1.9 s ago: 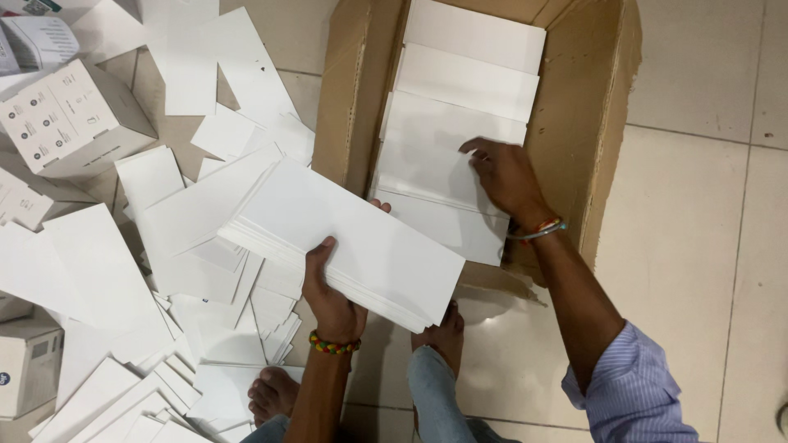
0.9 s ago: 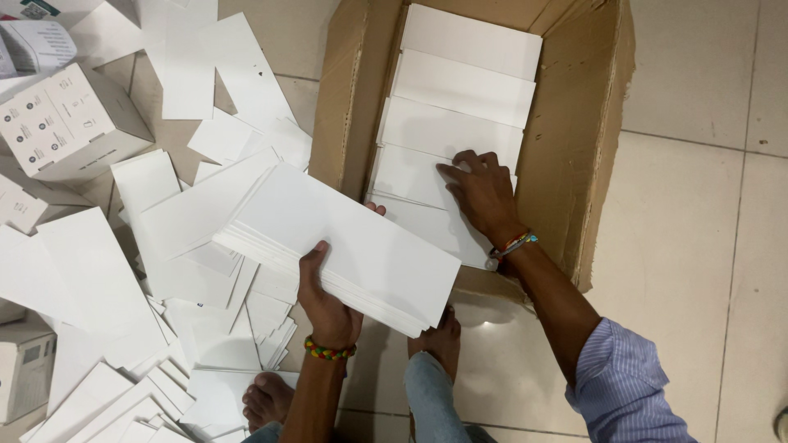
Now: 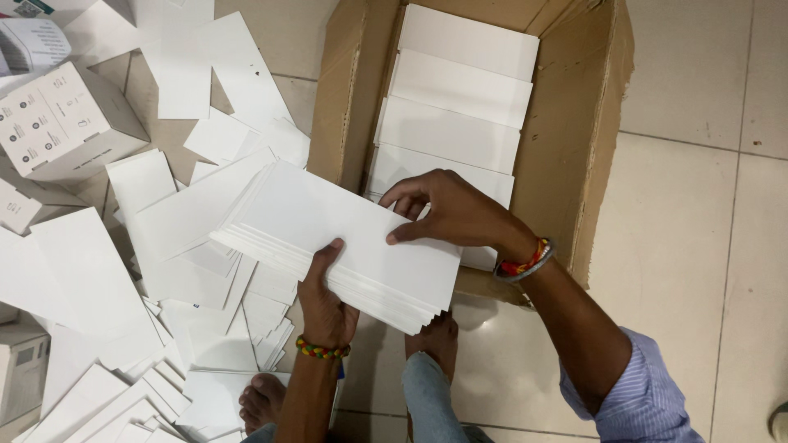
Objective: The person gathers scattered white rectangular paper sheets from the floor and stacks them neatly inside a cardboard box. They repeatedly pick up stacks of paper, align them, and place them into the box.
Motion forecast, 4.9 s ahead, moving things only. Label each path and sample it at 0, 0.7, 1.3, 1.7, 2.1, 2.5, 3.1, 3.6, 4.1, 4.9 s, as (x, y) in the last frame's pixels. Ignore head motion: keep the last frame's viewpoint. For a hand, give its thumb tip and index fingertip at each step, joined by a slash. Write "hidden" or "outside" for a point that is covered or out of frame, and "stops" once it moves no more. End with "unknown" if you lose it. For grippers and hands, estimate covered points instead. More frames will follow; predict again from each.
white rectangular paper sheet: (351, 234) (443, 140) stops
white rectangular paper sheet: hidden hidden hidden (346, 237) (349, 231) (403, 110) (462, 51) (458, 68) stops
white rectangular paper sheet: hidden hidden hidden hidden hidden hidden hidden hidden (426, 152) (445, 96)
left hand: (335, 250)/(344, 238) (332, 252)/(346, 213) (326, 251)/(337, 210) (328, 242)/(340, 229) (328, 243)/(335, 231) (324, 245)/(338, 219) (319, 245)/(341, 217) (327, 239)/(337, 225) (357, 177)/(367, 166) (360, 177)/(379, 183)
right hand: (394, 243)/(385, 217) (480, 135)/(475, 122) (461, 157)/(460, 134) (383, 253)/(377, 211) (384, 232)/(388, 212) (450, 140)/(445, 118) (456, 107)/(467, 70) (409, 166)/(393, 154) (458, 183)/(467, 149) (459, 146)/(455, 119)

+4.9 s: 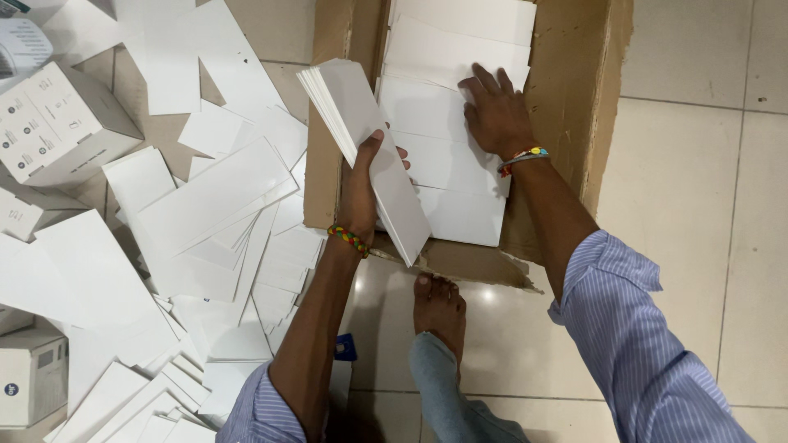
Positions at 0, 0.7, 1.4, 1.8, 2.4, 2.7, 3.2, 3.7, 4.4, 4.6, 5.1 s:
white rectangular paper sheet: (445, 114) (445, 114) (436, 119) (439, 121) (433, 124) (423, 108) stops
white rectangular paper sheet: (456, 65) (447, 77) (423, 52) stops
white rectangular paper sheet: hidden hidden hidden hidden hidden hidden (413, 163) (420, 143) (462, 79) (438, 151) (442, 154)
left hand: (380, 133)/(397, 144) (389, 139)/(397, 144) (392, 141)/(398, 146) (393, 138)/(399, 143) (397, 136)/(401, 141) (398, 141)/(407, 142) (406, 137)/(410, 132) (410, 146)/(408, 141) (401, 151)/(394, 148) (398, 152)/(397, 150) (399, 152)/(393, 157)
right hand: (471, 113)/(466, 87) (494, 111)/(479, 72) (454, 132)/(467, 104) (454, 136)/(460, 98) (455, 136)/(460, 100) (445, 114)/(456, 103) (431, 157)/(433, 139) (448, 143)/(447, 125) (487, 94)/(476, 73) (446, 146)/(438, 121) (453, 144)/(450, 127)

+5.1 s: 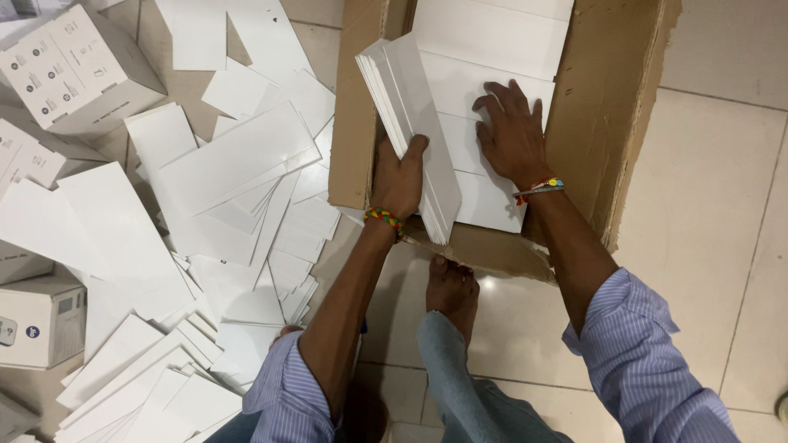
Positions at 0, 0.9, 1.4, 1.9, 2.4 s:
white rectangular paper sheet: hidden (483, 83) (463, 203) (492, 212) (492, 212)
left hand: (423, 138)/(415, 141) (423, 130)/(426, 131) (422, 126)/(427, 126) (420, 130)/(431, 130) (431, 130)/(435, 126)
right hand: (481, 129)/(480, 109) (506, 95)/(513, 73) (464, 184)/(457, 164) (470, 153)/(460, 145) (458, 167)/(462, 147)

